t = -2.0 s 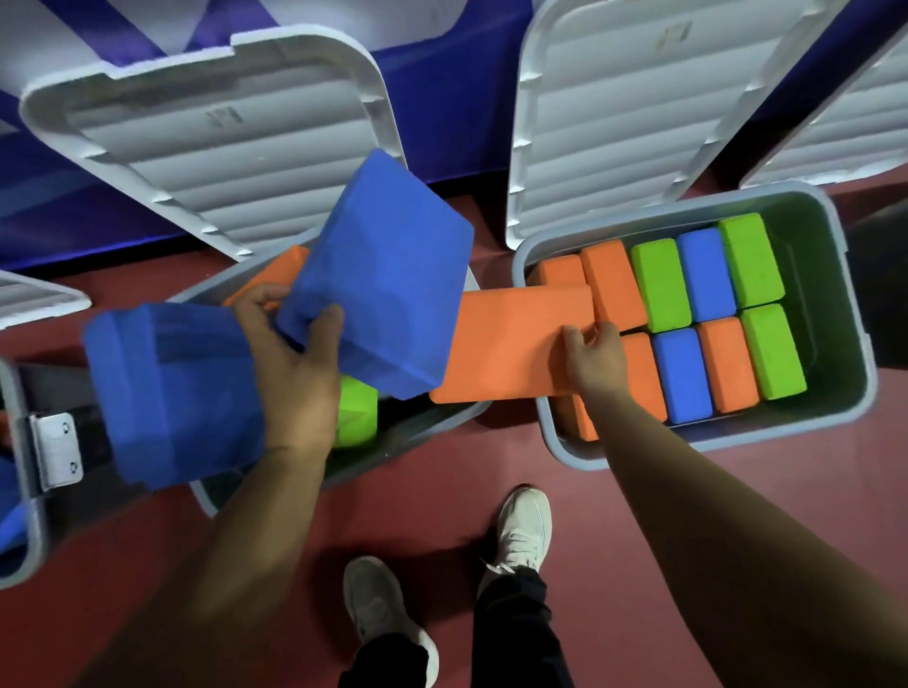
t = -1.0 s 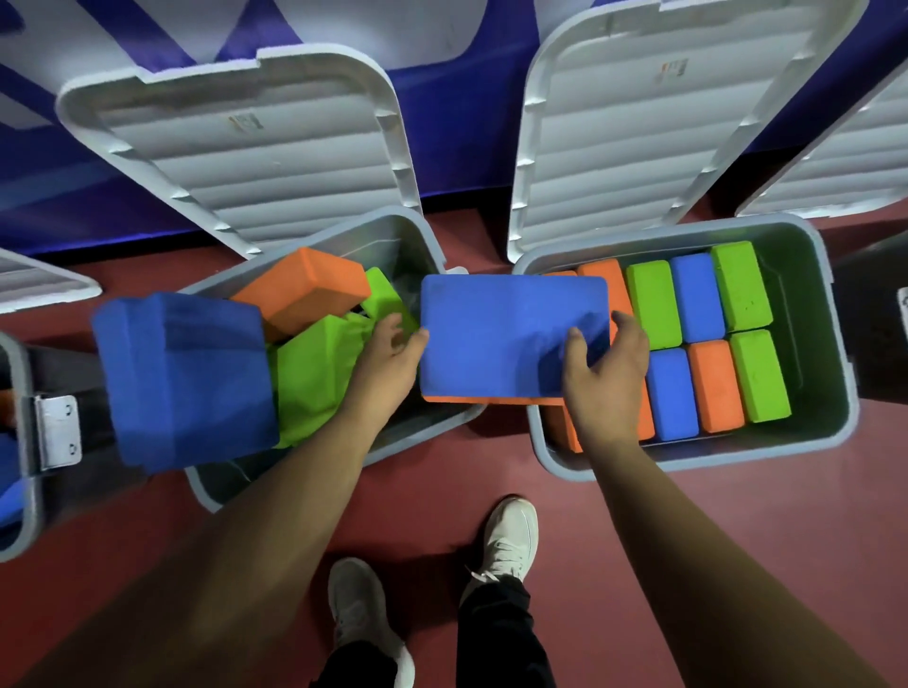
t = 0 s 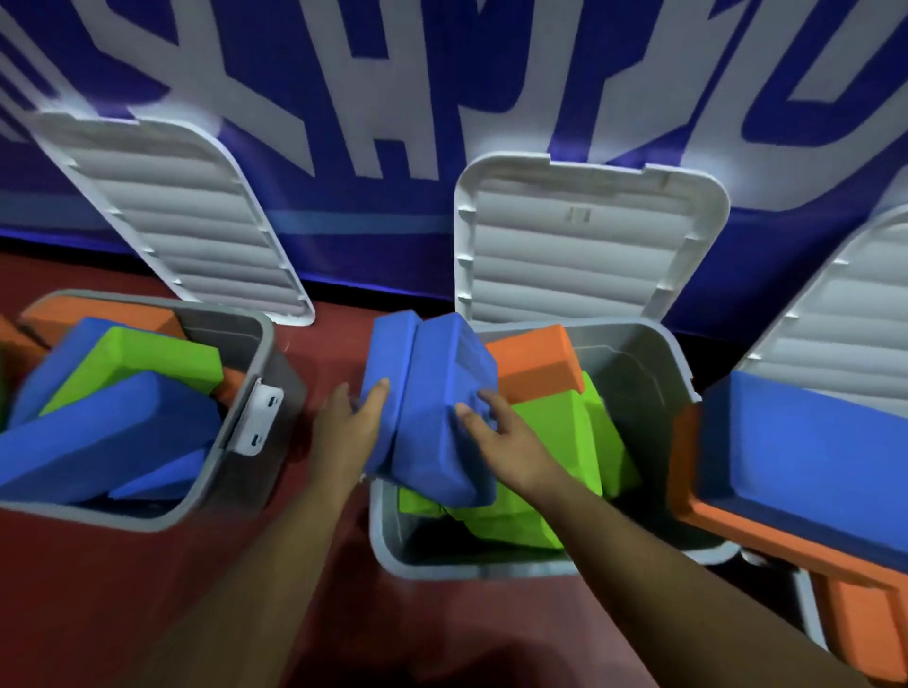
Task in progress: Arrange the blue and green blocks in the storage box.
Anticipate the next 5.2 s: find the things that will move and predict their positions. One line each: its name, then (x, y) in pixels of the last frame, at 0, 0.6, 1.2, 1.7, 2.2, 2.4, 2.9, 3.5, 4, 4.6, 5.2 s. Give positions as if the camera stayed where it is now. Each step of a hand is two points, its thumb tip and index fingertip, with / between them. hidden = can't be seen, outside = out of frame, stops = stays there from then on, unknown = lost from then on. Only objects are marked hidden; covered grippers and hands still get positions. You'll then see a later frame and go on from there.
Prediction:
blue foam block: (447, 409) (448, 406) (523, 392) (504, 376) (871, 380) (849, 439) (844, 501) stops
blue foam block: (387, 383) (380, 379) (419, 401) (404, 372) (602, 289) (695, 262) outside (902, 417) stops
green foam block: (550, 447) (550, 447) (550, 447) (550, 447) (550, 447) (550, 447) (550, 447) (550, 447) (510, 453) (533, 421) (509, 412)
green foam block: (420, 502) (420, 502) (420, 502) (420, 502) (420, 502) (420, 502) (420, 502) (420, 502) (427, 439) (432, 444) (440, 482)
left hand: (389, 378)/(372, 406) (404, 390)/(382, 393) (417, 405)/(387, 366) (401, 397)/(371, 377) (573, 288)/(530, 270) (665, 253)/(611, 242) outside/(848, 354) (524, 392)/(514, 401) (453, 470)/(417, 454) (463, 488)/(438, 451) (443, 428)/(421, 433)
right hand: (453, 410)/(471, 397) (460, 404)/(467, 405) (552, 405)/(568, 379) (542, 396)/(563, 381) outside outside outside (594, 408)/(604, 373) (546, 450)/(582, 438) (548, 456)/(581, 414) (522, 472)/(573, 411)

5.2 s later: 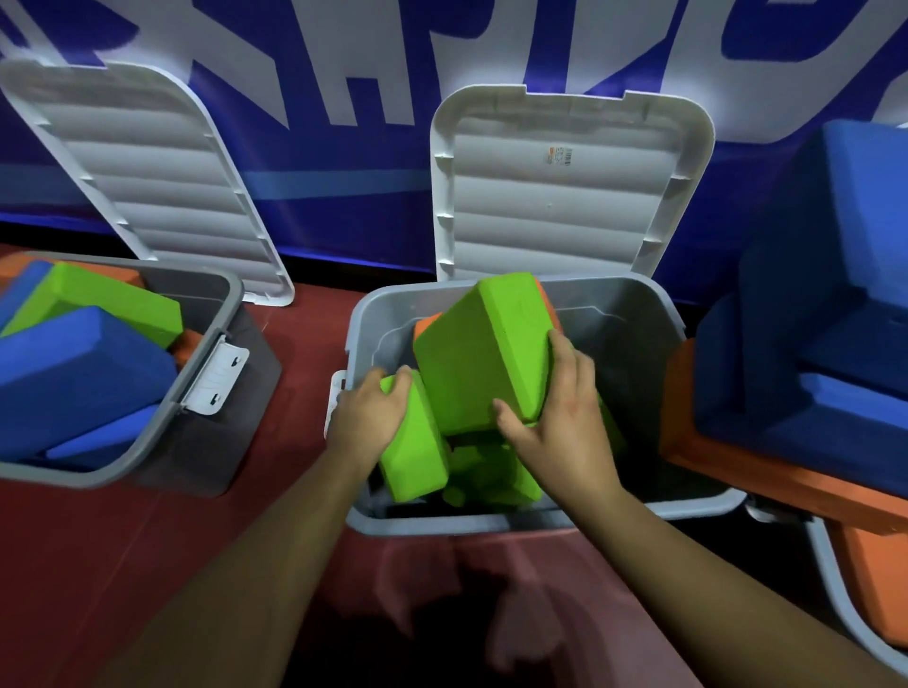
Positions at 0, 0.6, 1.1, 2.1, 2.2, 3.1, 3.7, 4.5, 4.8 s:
green foam block: (485, 355) (499, 267) outside outside outside outside hidden hidden hidden
green foam block: (411, 437) (376, 341) (451, 97) outside (877, 182) stops
green foam block: (494, 475) (494, 475) (494, 475) (494, 475) (494, 475) (508, 414) (445, 371) (392, 432) (392, 432)
orange foam block: (442, 427) (442, 427) (442, 427) (442, 427) (442, 427) (442, 427) (442, 427) (459, 430) (463, 425)
left hand: (413, 370)/(391, 384) (309, 293)/(299, 300) outside/(364, 32) (885, 54)/(845, 138) (840, 53)/(844, 117) (486, 455)/(477, 443) (439, 417)/(416, 349) (419, 415)/(357, 412) (416, 406)/(353, 404)
right hand: (496, 402)/(553, 337) (526, 352)/(567, 253) outside outside outside (489, 453)/(538, 449) (518, 342)/(504, 365) (467, 439)/(496, 451) (467, 427)/(510, 420)

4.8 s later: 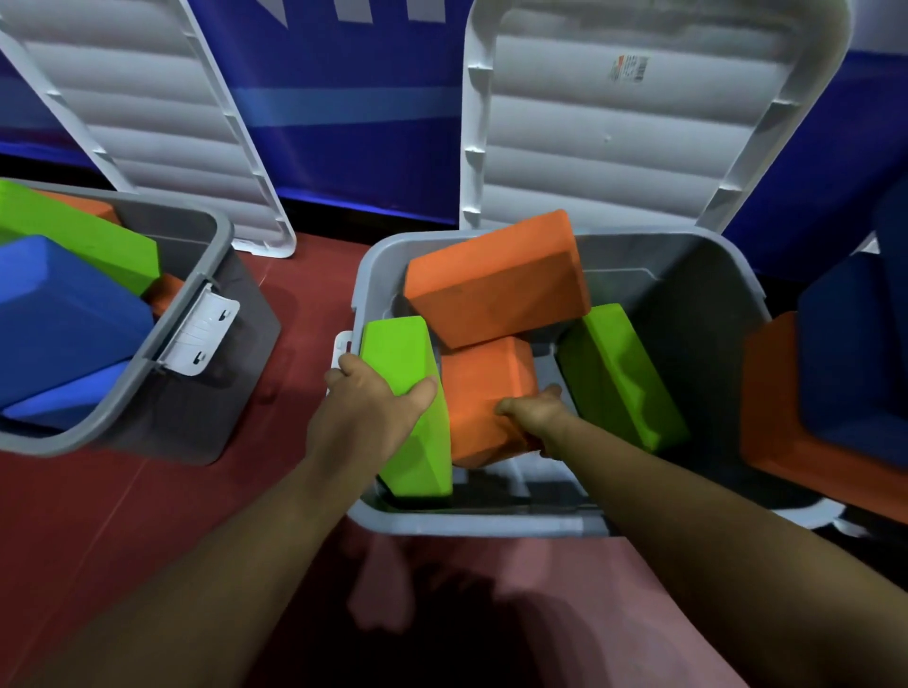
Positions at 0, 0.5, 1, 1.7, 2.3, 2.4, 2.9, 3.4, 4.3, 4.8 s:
green foam block: (406, 407) (416, 408) (445, 424) (441, 420) (441, 428) (441, 427) (423, 440) stops
green foam block: (621, 380) (621, 380) (621, 380) (616, 383) (622, 415) (623, 409) (551, 426) (550, 414) stops
orange foam block: (497, 279) (497, 279) (497, 279) (497, 279) (497, 279) (497, 279) (497, 279) (496, 337) (544, 271) (659, 234)
orange foam block: (490, 401) (547, 432) (506, 415) (493, 414) stops
left hand: (436, 378)/(359, 372) (445, 387)/(374, 368) (470, 428)/(418, 377) (495, 417)/(479, 362) (500, 419)/(478, 362) (503, 420)/(475, 362) (478, 390)/(468, 341) (476, 302)/(456, 313) (459, 282)/(461, 277) (550, 379)/(543, 344)
right hand: (490, 404)/(539, 397) (506, 364)/(549, 349) (510, 433)/(518, 450) (604, 427)/(668, 400) (612, 323)/(634, 322) (605, 305)/(631, 311) (527, 421)/(569, 356) (548, 318)/(570, 345) (592, 203)/(641, 233) (647, 286)/(729, 153)

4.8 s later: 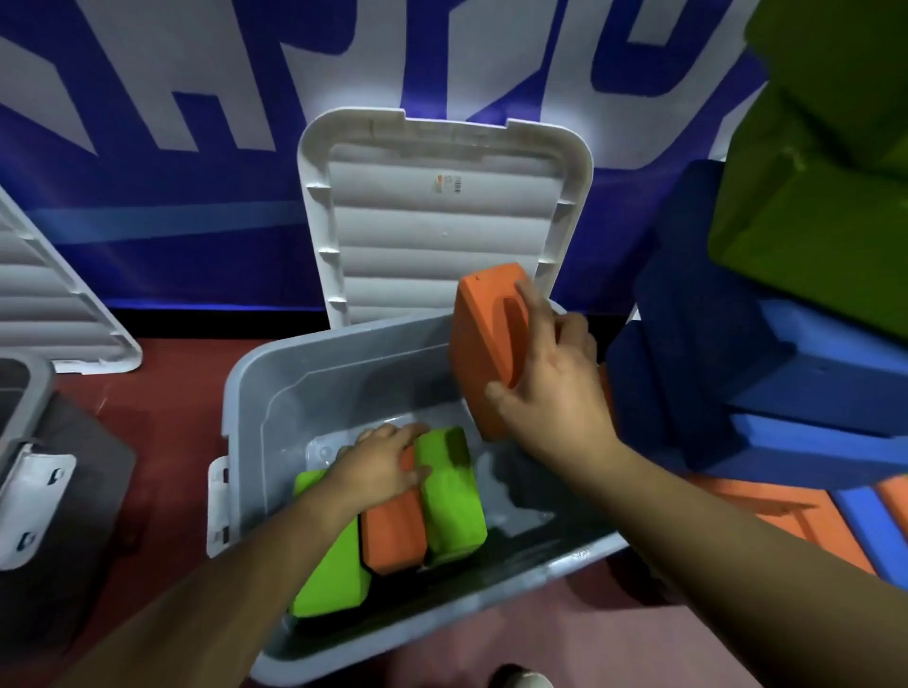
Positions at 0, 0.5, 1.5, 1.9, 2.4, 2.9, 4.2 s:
green foam block: (837, 71) (837, 71) (837, 71) (837, 71) (837, 71) (837, 71) outside
green foam block: (816, 227) (816, 227) (816, 227) (816, 227) (816, 227) (816, 227) (880, 115)
orange foam block: (491, 348) (493, 465) (492, 470) (491, 465) (502, 497) stops
left hand: (438, 463)/(427, 423) (414, 462)/(406, 428) (371, 453)/(358, 424) (367, 465)/(367, 458) (370, 409)/(360, 423) outside/(703, 18) outside
right hand: (494, 382)/(527, 277) (475, 517)/(528, 456) (446, 466)/(483, 427) (450, 455)/(482, 421) (445, 405)/(478, 385) outside outside

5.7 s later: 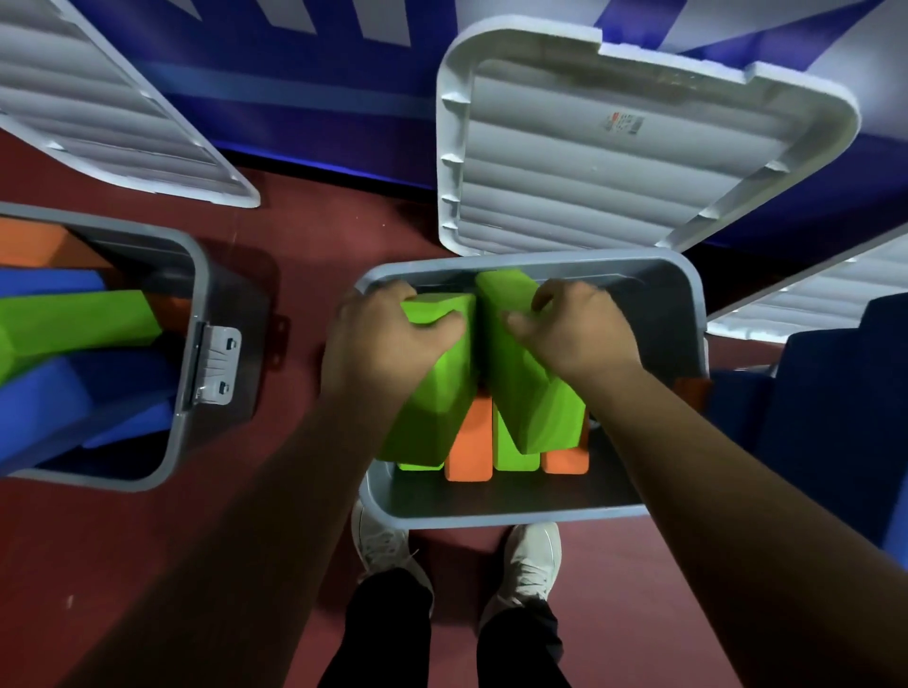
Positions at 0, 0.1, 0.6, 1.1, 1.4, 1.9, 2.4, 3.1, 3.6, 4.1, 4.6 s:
green foam block: (430, 380) (431, 380) (412, 354) (410, 335) (409, 319) (438, 300) (463, 280) (414, 319) (385, 347) (395, 339) (433, 322)
green foam block: (531, 362) (525, 361) (483, 310) (465, 316) (462, 330) (491, 330) (449, 368) (449, 368) (449, 368) (482, 338) (479, 332)
green foam block: (418, 465) (418, 465) (418, 465) (418, 465) (418, 465) (418, 465) (418, 465) (421, 435) (416, 450) stops
left hand: (460, 305)/(420, 303) (458, 306)/(417, 298) (435, 270)/(394, 285) (442, 272)/(376, 256) (440, 271)/(384, 239) (466, 253)/(414, 223) (381, 231)/(403, 224) (443, 449)/(380, 403) (364, 322)/(348, 311) (396, 333)/(354, 284) (428, 299)/(415, 261)
right hand: (503, 316)/(534, 306) (488, 349)/(525, 308) (439, 249)/(490, 237) (455, 296)/(479, 293) (442, 310)/(469, 302) (502, 320)/(518, 312) (417, 308)/(469, 279) (395, 362)/(438, 319) (416, 345)/(418, 341) (494, 330)/(533, 316) (486, 334)/(503, 341)

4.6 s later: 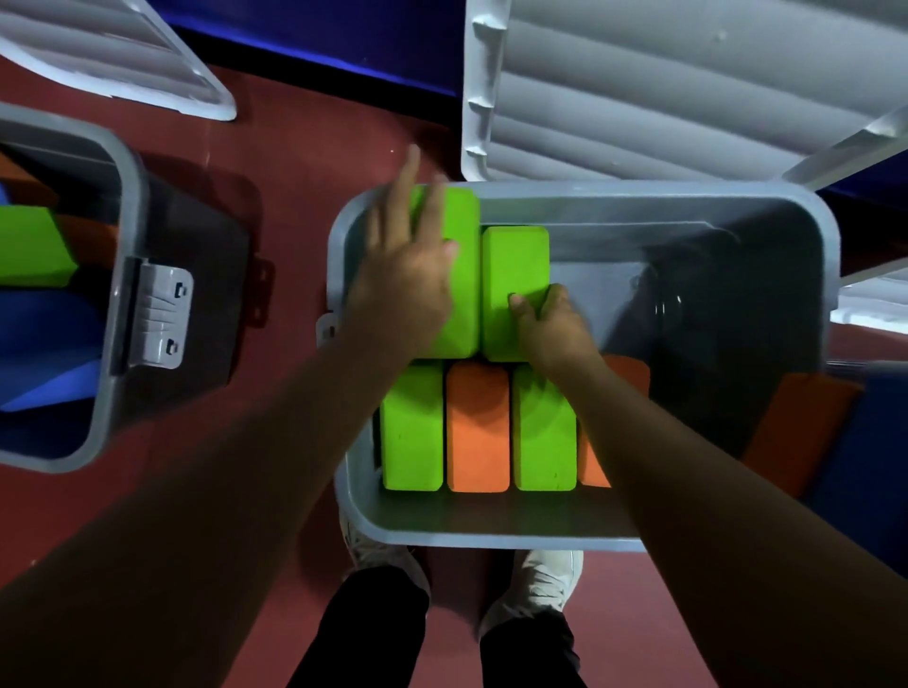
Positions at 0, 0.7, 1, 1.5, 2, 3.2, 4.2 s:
blue foam block: (865, 454) (865, 454) (865, 454) (865, 454) (865, 454) (706, 255) (587, 264)
blue foam block: outside outside outside outside outside (575, 383) (521, 439)
green foam block: (445, 272) (443, 286) (443, 288) (437, 291) (492, 368) hidden hidden
green foam block: (514, 291) (510, 285) (499, 289) (496, 297) hidden (495, 280) (495, 280)
left hand: (441, 240)/(425, 181) (470, 277)/(436, 210) (464, 277)/(428, 216) (460, 292)/(422, 230) outside/(889, 267) (672, 466)/(646, 354) (503, 431)/(484, 340)

